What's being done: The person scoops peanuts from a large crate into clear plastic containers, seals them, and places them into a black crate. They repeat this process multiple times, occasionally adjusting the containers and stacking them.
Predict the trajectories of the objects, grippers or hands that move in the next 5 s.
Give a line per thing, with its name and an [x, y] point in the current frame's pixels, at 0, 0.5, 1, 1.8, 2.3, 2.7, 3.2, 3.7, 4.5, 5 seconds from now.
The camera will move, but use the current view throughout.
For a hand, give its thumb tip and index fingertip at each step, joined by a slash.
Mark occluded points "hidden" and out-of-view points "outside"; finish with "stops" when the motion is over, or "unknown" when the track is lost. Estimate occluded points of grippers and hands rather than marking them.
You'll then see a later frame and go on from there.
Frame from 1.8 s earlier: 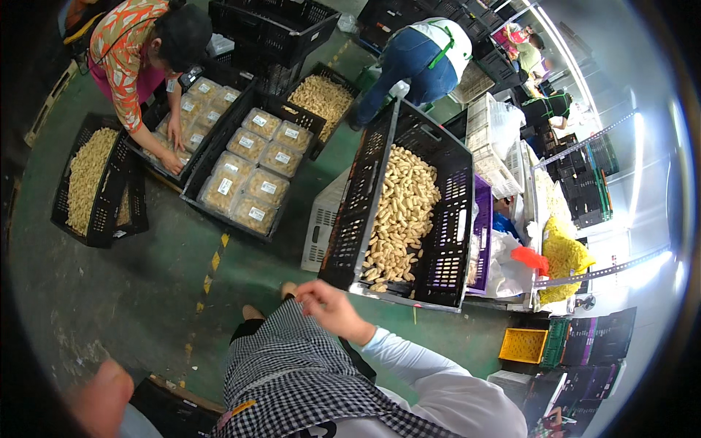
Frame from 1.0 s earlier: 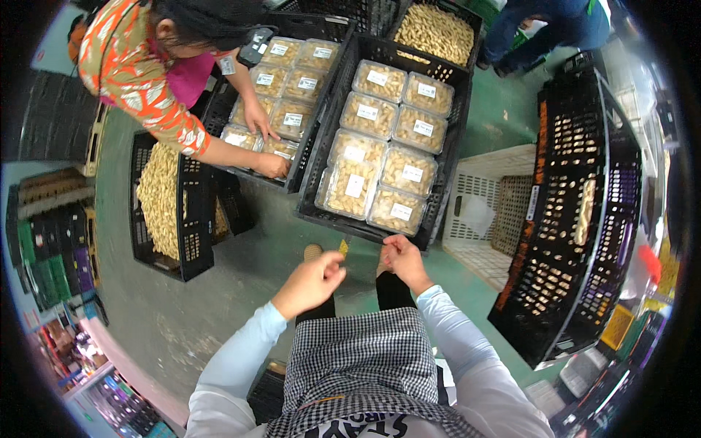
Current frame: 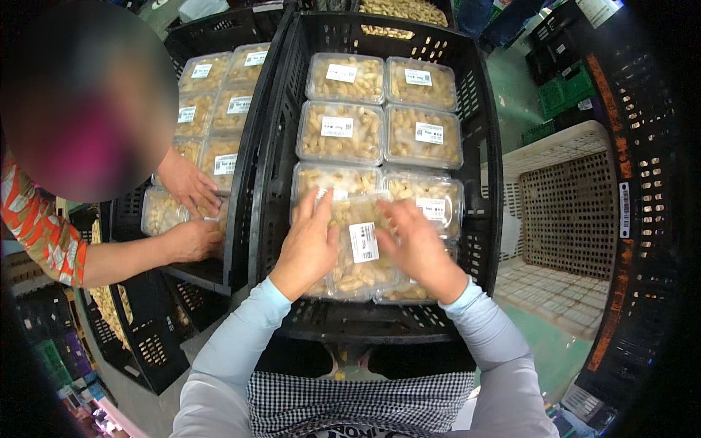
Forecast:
clear plastic peanut container: [360, 244] [361, 262] [361, 264] [365, 263] [370, 261] [371, 261] [379, 262] [387, 262] [388, 262] [395, 242]
white printed sticker label: [363, 242] [363, 259] [363, 262] [364, 261] [368, 262] [369, 260] [376, 266] [387, 265] [384, 270] [323, 367]
left hand: [333, 230]/[324, 192] [344, 248]/[340, 209] [348, 243]/[340, 209] [353, 241]/[343, 207] [355, 241]/[343, 208] [355, 239]/[344, 208] [359, 238]/[351, 209] [384, 211]/[370, 206] [391, 207]/[377, 201] [400, 208]/[385, 193]
right hand: [381, 233]/[386, 202] [376, 254]/[370, 235] [373, 246]/[368, 236] [381, 245]/[372, 233] [378, 241]/[377, 231] [379, 235]/[377, 230] [387, 247]/[386, 236] [401, 253]/[394, 246] [393, 261]/[390, 254] [331, 353]/[350, 335]

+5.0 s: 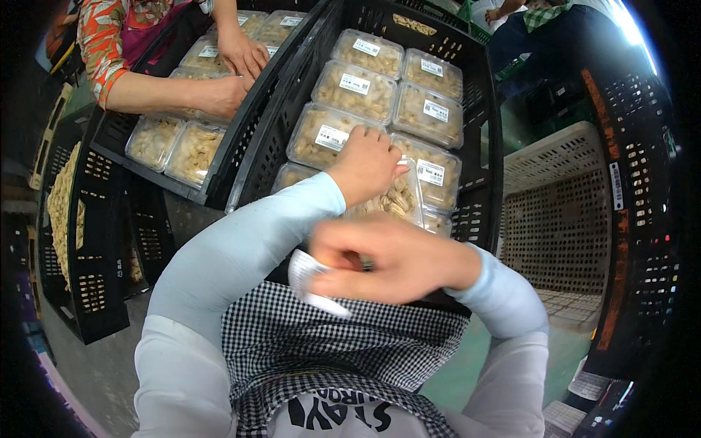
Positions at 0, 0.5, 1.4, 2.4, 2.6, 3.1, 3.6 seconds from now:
clear plastic peanut container: [391, 205] [437, 207] stops
white printed sticker label: [314, 283] [316, 211] [350, 157] hidden hidden hidden hidden
left hand: [402, 169]/[388, 156] [336, 134]/[336, 126] [356, 120]/[367, 134] [321, 176]/[325, 172] [326, 179]/[328, 177] [329, 185]/[332, 180] [332, 187]/[336, 180]
right hand: [321, 279]/[347, 263] [327, 199]/[328, 194] [367, 149]/[380, 143] [337, 234]/[343, 202] [339, 234]/[342, 206] [340, 230]/[342, 211] [346, 223]/[346, 212]

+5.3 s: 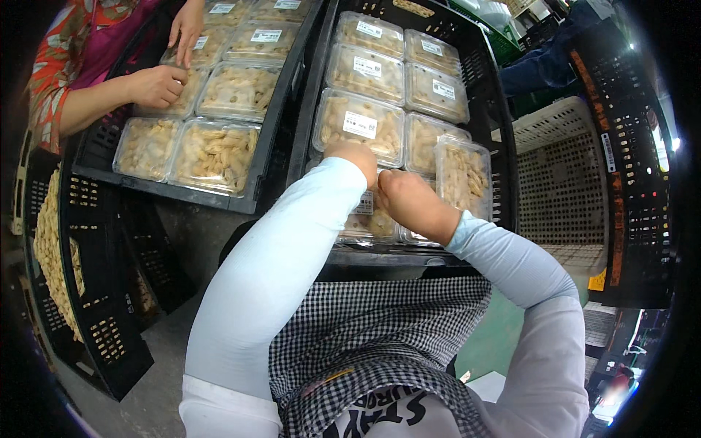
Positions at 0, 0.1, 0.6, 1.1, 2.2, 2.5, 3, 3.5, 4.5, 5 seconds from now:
white printed sticker label: [364, 203] [364, 203] hidden hidden hidden hidden [433, 153] [416, 146] hidden hidden
left hand: [358, 172]/[358, 165] [361, 172]/[361, 164] [367, 170]/[366, 168] [367, 172]/[365, 169] [350, 180]/[351, 172] [353, 172]/[353, 171] [414, 98]/[392, 128] [380, 89]/[399, 124] [361, 76]/[351, 74] [344, 105]/[346, 96]
right hand: [385, 193]/[384, 189] [386, 198]/[379, 191] [383, 192]/[377, 192] [369, 208]/[369, 195] [366, 212]/[360, 201] [341, 252]/[338, 249] [427, 150]/[439, 160] [413, 155]/[428, 160] [371, 137]/[375, 132] [369, 141]/[369, 134]

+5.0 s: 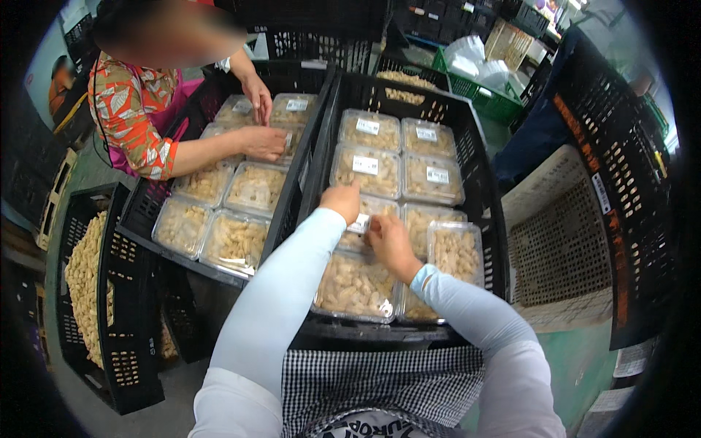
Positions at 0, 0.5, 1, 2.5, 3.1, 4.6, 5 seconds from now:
left hand: [349, 201]/[351, 191] [349, 206]/[347, 177] [354, 201]/[350, 179] [352, 213]/[353, 211] [361, 211]/[360, 210] [365, 207]/[364, 206] [359, 208]/[361, 201]
right hand: [372, 231]/[372, 225] [370, 233]/[370, 223] [371, 235]/[373, 227] [380, 226]/[381, 222] [374, 222]/[377, 220] [370, 225]/[376, 221] [359, 241]/[361, 230]

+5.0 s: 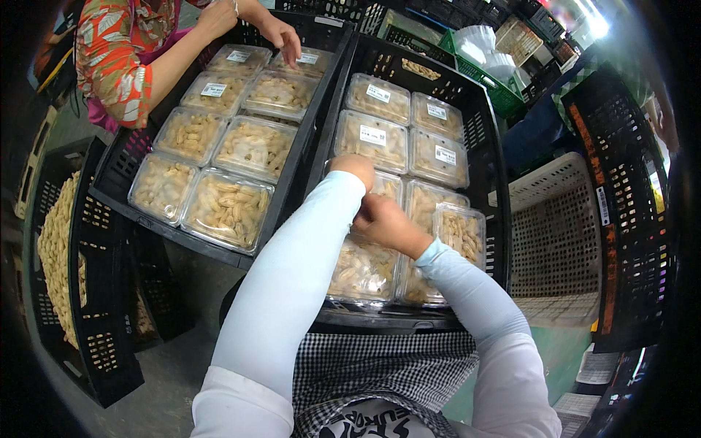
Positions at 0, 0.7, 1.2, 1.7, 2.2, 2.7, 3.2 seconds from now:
left hand: [361, 178]/[362, 170] [360, 173]/[361, 169] [356, 170]/[359, 168] [366, 172]/[364, 172] [368, 173]/[367, 170] [366, 172]/[368, 169] [413, 153]/[389, 150]
right hand: [359, 214]/[362, 202] [370, 193]/[377, 191] [378, 187]/[392, 191] [371, 197]/[371, 194] [361, 211]/[366, 207] [358, 224]/[363, 219] [412, 216]/[415, 229]

